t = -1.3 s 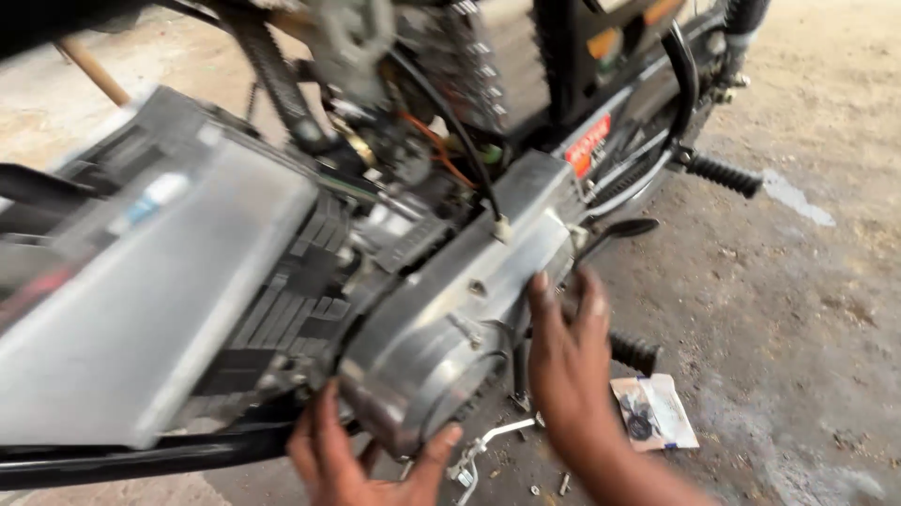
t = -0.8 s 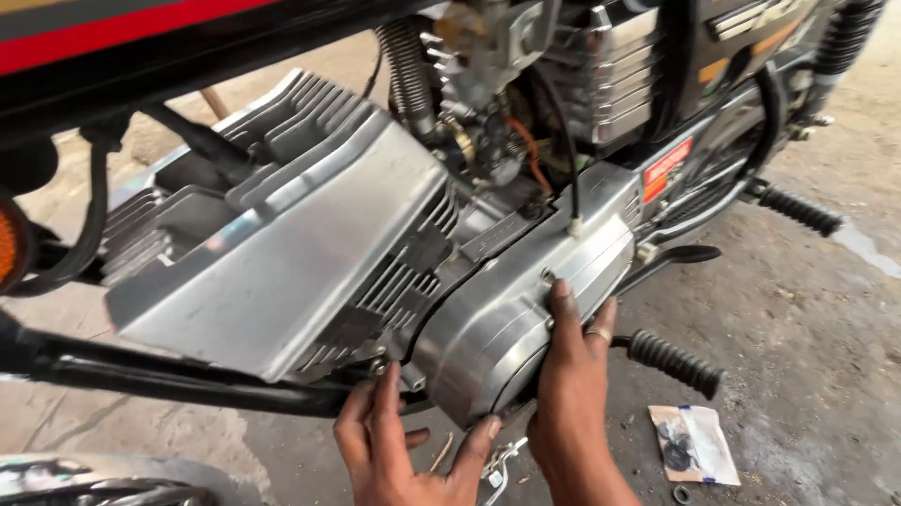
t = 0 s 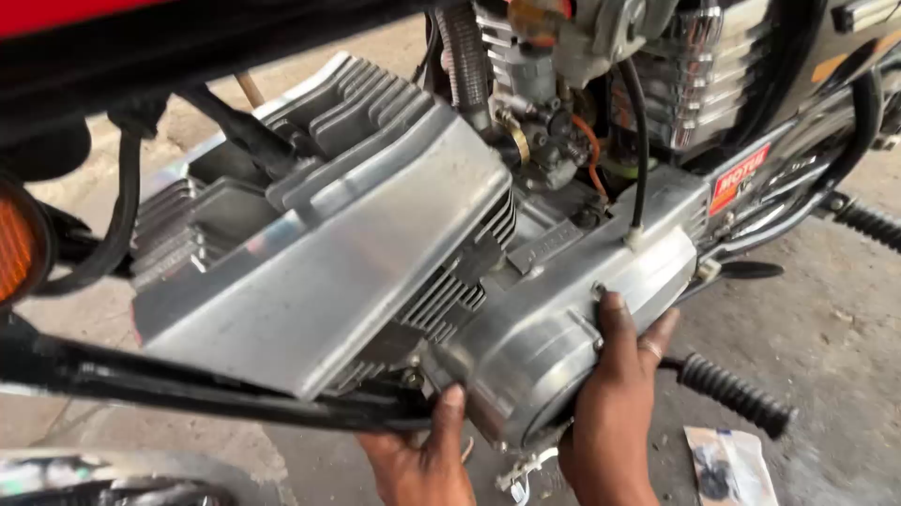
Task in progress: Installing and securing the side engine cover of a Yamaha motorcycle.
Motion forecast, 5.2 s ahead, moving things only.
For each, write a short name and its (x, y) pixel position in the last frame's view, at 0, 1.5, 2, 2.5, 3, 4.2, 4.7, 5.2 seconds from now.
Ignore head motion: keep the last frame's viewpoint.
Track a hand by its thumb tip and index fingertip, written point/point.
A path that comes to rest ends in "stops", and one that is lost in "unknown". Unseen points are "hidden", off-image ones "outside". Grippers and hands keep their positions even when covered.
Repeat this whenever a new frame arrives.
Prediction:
silver Yamaha engine side cover: (574, 312) (560, 308) (561, 316) (556, 313) (554, 321) (562, 316) (573, 315) (578, 323)
long brass-coloured bolt: hidden outside outside outside (668, 398) (659, 358) hidden hidden
left hand: (445, 388)/(370, 372) (526, 440)/(373, 423) (518, 442)/(398, 418) (517, 441)/(394, 423) (515, 434)/(391, 417) (525, 427)/(380, 422) (536, 427)/(379, 418) (539, 433)/(379, 422)
right hand: (615, 300)/(657, 302) outside outside outside (697, 427)/(684, 417) (673, 372)/(663, 367) (648, 342)/(633, 352) (640, 346)/(621, 359)

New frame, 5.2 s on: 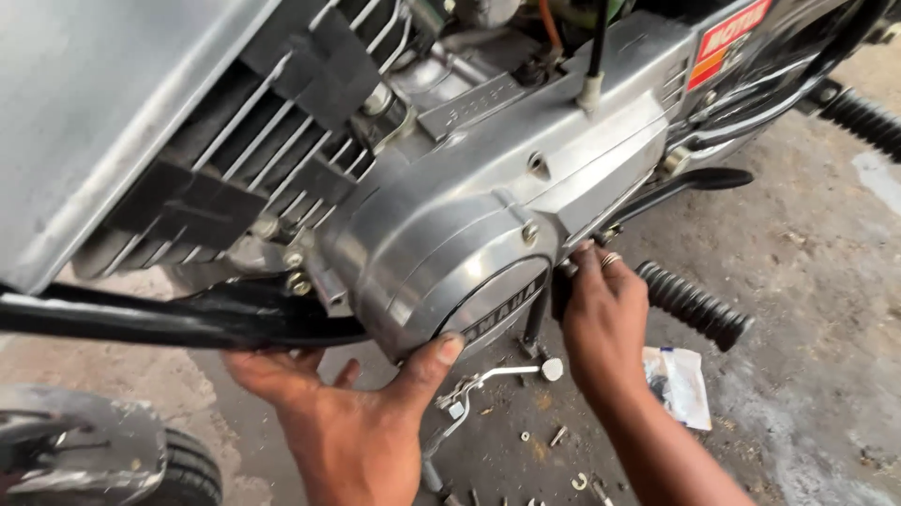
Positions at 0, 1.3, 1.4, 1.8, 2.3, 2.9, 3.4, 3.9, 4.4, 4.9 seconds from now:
silver Yamaha engine side cover: (504, 204) (481, 222) (487, 220) (481, 227) (489, 204) (487, 207) (488, 205) (471, 209) (459, 216) (456, 214)
long brass-coloured bolt: (510, 503) (510, 503) (510, 503) (520, 431) (552, 208) (557, 195) (527, 166) (514, 169) stops
left hand: (443, 340)/(229, 328) (445, 346)/(243, 333) (448, 344)/(241, 348) (445, 360)/(211, 348) (439, 345)/(219, 325) (428, 342)/(206, 322) (431, 343)/(209, 327) (432, 344)/(215, 332) (431, 343)/(231, 328) (433, 343)/(217, 333)
right hand: (580, 244)/(557, 261) outside outside (594, 481)/(590, 481) (602, 280)/(596, 258) (617, 233)/(606, 212) (547, 185)/(556, 164) (608, 126)/(601, 132) outside outside

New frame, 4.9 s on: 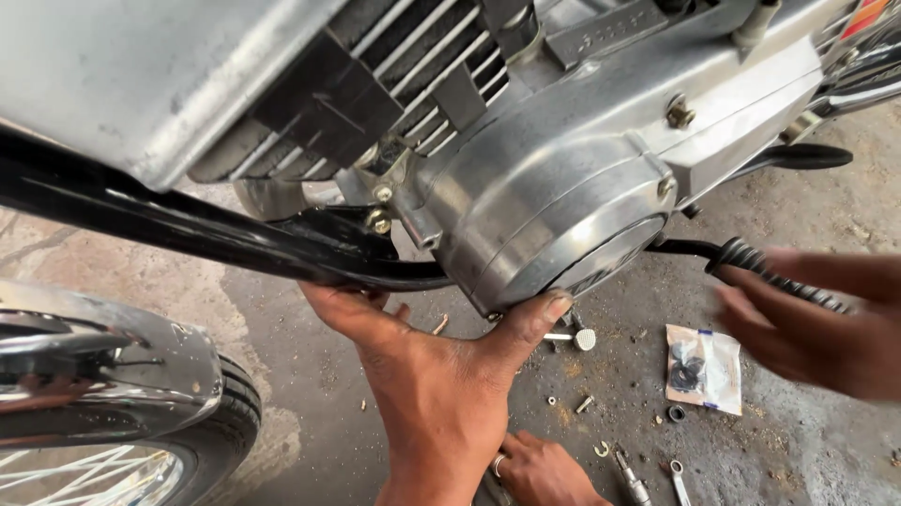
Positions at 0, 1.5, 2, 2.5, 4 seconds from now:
silver Yamaha engine side cover: (612, 157) (614, 130) (624, 115) (620, 152) (659, 132)
left hand: (556, 296)/(316, 251) (501, 294)/(332, 248) (525, 300)/(320, 241) (512, 287)/(319, 244) (576, 286)/(320, 229)
right hand: (509, 475)/(505, 466) (485, 359)/(439, 298) (494, 323)/(441, 263) (708, 299)/(659, 295) (822, 263)/(703, 266)

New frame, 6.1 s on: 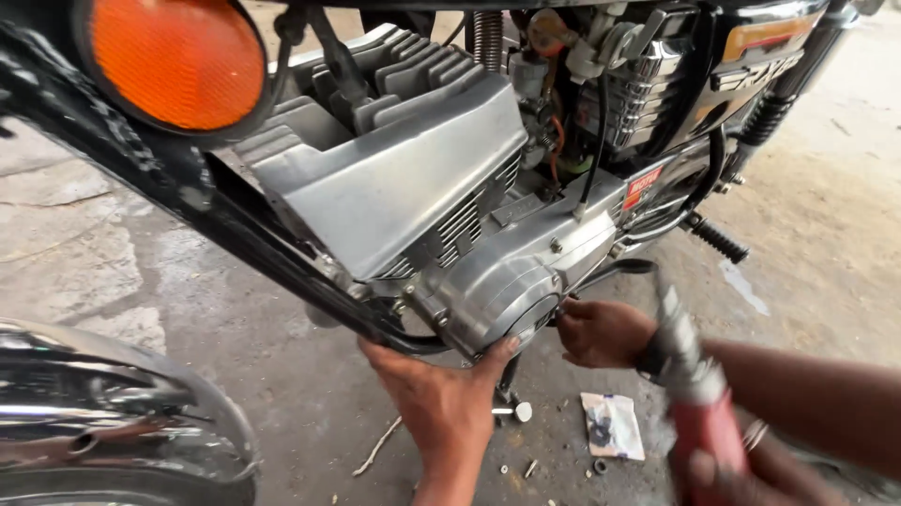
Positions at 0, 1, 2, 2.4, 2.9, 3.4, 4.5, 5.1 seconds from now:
silver Yamaha engine side cover: (518, 267) (505, 269) (501, 274) (499, 275) (496, 273) (493, 271) (498, 267) (497, 263)
red-handled impact screwdriver: (697, 394) (615, 317) (614, 311) (614, 314) (612, 312) (606, 304) stops
right hand: (589, 323)/(595, 328) (621, 368)/(651, 320) (655, 323)/(663, 326) (647, 310)/(651, 334) (647, 306)/(656, 327) (632, 313)/(650, 323) (628, 318)/(640, 308) (636, 302)/(641, 327)

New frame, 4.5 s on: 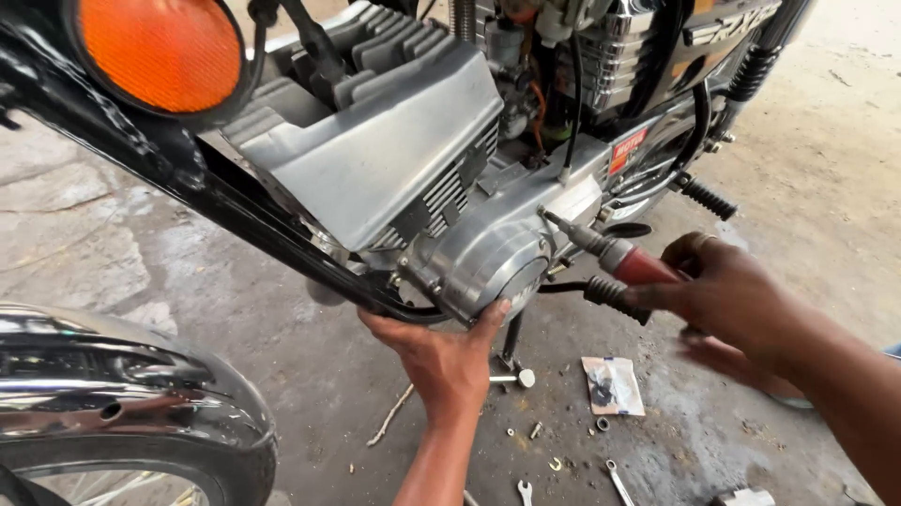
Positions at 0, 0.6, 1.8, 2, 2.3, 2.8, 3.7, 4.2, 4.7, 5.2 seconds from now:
silver Yamaha engine side cover: (510, 236) (508, 232) (530, 230) (525, 228) (529, 228) (526, 231) (518, 235) stops
red-handled impact screwdriver: (625, 261) (622, 266) (642, 247) (647, 247) (651, 255) (640, 257) (627, 269) (630, 266) stops
right hand: (638, 285)/(649, 276) (646, 270)/(649, 295) (712, 244)/(701, 264) (707, 265)/(698, 268) (694, 274)/(688, 273) (677, 265)/(675, 277) (653, 263)/(649, 289) (654, 263)/(652, 280) (640, 272)/(654, 277) (643, 283)/(652, 278)

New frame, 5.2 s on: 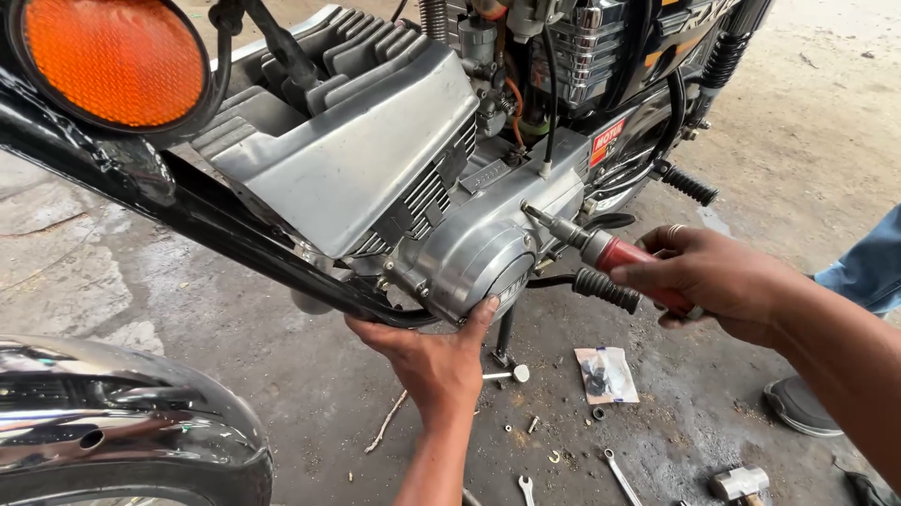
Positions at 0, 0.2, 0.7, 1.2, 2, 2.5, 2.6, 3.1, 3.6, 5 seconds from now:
red-handled impact screwdriver: (608, 253) (608, 256) (605, 251) (605, 252) (606, 249) (602, 259) (590, 261) (595, 257) (604, 245) (602, 259)
right hand: (619, 272)/(628, 266) (635, 243)/(630, 269) (628, 262)/(640, 271) (624, 275)/(642, 268) (665, 263)/(660, 260) (658, 253)/(638, 279) (637, 264)/(627, 285) (626, 268)/(626, 271) (657, 247)/(654, 253) (643, 266)/(641, 280)

